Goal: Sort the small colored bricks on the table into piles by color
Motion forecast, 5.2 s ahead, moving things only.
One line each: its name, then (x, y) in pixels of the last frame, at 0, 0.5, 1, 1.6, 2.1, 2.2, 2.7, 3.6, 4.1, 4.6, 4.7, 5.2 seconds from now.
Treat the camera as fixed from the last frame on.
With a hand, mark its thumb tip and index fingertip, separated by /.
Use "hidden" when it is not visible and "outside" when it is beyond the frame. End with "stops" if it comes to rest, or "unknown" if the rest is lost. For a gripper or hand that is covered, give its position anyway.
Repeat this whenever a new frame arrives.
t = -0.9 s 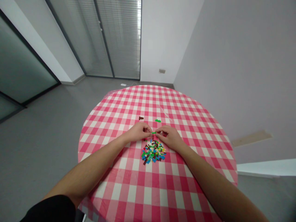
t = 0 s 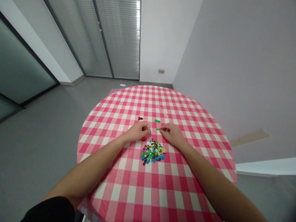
small green brick: (158, 129) (157, 127) (156, 126) (158, 124) (158, 123) (158, 123) (158, 122) (158, 122) hidden hidden hidden hidden
small green brick: hidden hidden hidden hidden hidden hidden hidden hidden (156, 144) (158, 141) (158, 138) (155, 131)
left hand: (150, 132)/(149, 132) (149, 132)/(149, 133) (149, 132)/(149, 133) (149, 133)/(149, 133) (149, 133)/(149, 133) (149, 133)/(149, 133) (149, 133)/(149, 133) (149, 139)/(149, 138) (148, 138)/(148, 139) (149, 138)/(149, 139) (150, 137)/(149, 139) (154, 133)/(155, 135)
right hand: (161, 130)/(159, 131) (160, 131)/(157, 129) (158, 132)/(155, 128) (158, 130)/(157, 126) (158, 130)/(157, 124) (158, 129)/(157, 124) (158, 129)/(157, 123) (159, 142)/(155, 142) (157, 144)/(156, 145) (160, 141)/(158, 143) (160, 139)/(158, 140) (157, 132)/(158, 130)

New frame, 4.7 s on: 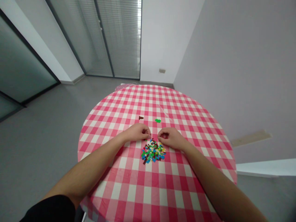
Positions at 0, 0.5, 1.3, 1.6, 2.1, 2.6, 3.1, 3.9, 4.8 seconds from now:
small green brick: (158, 138) (155, 130) (155, 132) (155, 132) (155, 132) (161, 128) (164, 127) (161, 124) (160, 122)
left hand: (150, 137)/(149, 138) (154, 132)/(155, 134) (155, 132)/(155, 135) (153, 134)/(155, 135) (153, 133)/(154, 136) stops
right hand: (160, 139)/(158, 139) (158, 131)/(158, 130) (157, 133)/(156, 133) (157, 134)/(156, 132) (157, 134)/(154, 133) (162, 130)/(162, 129) (166, 129)/(163, 128) (165, 129)/(160, 126) (164, 128)/(159, 124)

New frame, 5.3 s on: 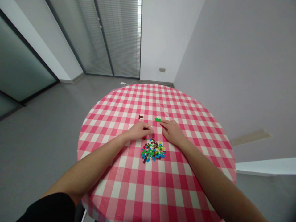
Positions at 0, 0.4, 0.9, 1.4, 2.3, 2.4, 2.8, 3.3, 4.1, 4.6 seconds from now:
small green brick: hidden hidden hidden (151, 154) (153, 144) (153, 138) (155, 130) stops
left hand: (152, 132)/(153, 137) (151, 138)/(153, 138) (148, 143)/(148, 144) (146, 144)/(148, 146) (147, 143)/(149, 144) (148, 140)/(150, 142) (153, 132)/(153, 132) (152, 131)/(153, 131) (153, 130)/(153, 133) (153, 130)/(152, 134)
right hand: (163, 128)/(158, 123) (161, 131)/(158, 130) (163, 148)/(157, 148) (155, 156)/(148, 154) (155, 144)/(152, 145) (156, 138)/(154, 138) (156, 131)/(158, 131) stops

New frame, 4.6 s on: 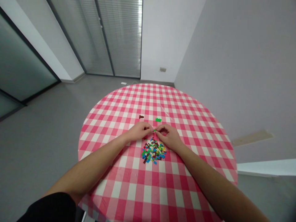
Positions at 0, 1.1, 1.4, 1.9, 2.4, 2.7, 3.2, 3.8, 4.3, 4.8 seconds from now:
small green brick: (154, 131) (164, 125) (164, 125) (164, 126) (163, 122) stops
small brown brick: hidden hidden hidden hidden hidden hidden hidden (146, 140) (146, 140) (152, 131)
left hand: (154, 130)/(152, 135) (152, 131)/(152, 136) (152, 131)/(152, 135) (152, 131)/(152, 135) (151, 132)/(152, 135) (151, 132)/(152, 135) (151, 132)/(152, 135) (145, 140)/(147, 140) (145, 140)/(145, 141) (152, 134)/(151, 131)
right hand: (156, 132)/(157, 132) (164, 126)/(166, 126) (164, 126)/(166, 127) (165, 129)/(163, 129) (164, 128)/(161, 125) (163, 128)/(161, 123) (163, 128)/(160, 123) (158, 138)/(155, 138) (158, 137)/(153, 138) (159, 131)/(156, 130)

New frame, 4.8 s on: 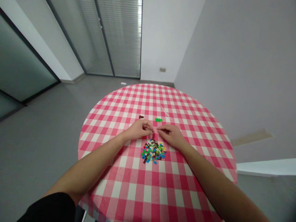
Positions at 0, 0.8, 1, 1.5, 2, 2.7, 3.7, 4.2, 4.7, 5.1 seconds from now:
small brown brick: (152, 131) (153, 132) (154, 132) (155, 130) (156, 131) (155, 131) (145, 126) (146, 127) (146, 127) (144, 124)
left hand: (152, 134)/(151, 131) (154, 135)/(150, 130) (155, 134)/(153, 132) (154, 132)/(155, 131) (154, 131)/(155, 132) (155, 131)/(156, 132) (145, 126)/(144, 129) (141, 131)/(144, 133) (142, 136)/(148, 131) (141, 131)/(144, 125)

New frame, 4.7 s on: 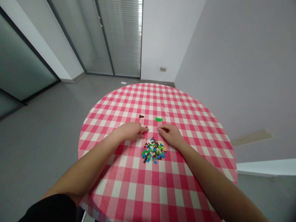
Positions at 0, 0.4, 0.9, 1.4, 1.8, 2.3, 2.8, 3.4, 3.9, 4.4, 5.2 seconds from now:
small brown brick: (147, 127) (144, 123) (143, 119) (142, 118) (142, 118) (142, 118) hidden hidden hidden hidden hidden
small brown brick: hidden hidden (153, 138) (153, 138) (153, 138) (154, 136) (155, 137) (153, 128) (153, 128) (153, 130) (154, 131)
left hand: (142, 136)/(149, 131) (141, 131)/(145, 125) (140, 127)/(143, 122) (140, 126)/(143, 120) (144, 129)/(149, 127) (149, 134)/(151, 133) (153, 137)/(156, 138) (153, 129)/(154, 131) (153, 129)/(152, 127) (154, 133)/(152, 129) (154, 133)/(152, 131)
right hand: (159, 129)/(157, 131) (159, 129)/(158, 131) (159, 129)/(157, 132) (157, 136)/(154, 136) (155, 138)/(151, 139) (156, 135)/(153, 137) (159, 130)/(156, 131) (159, 130)/(157, 129) (158, 130)/(156, 129) (156, 132)/(155, 131) (156, 132)/(154, 132)

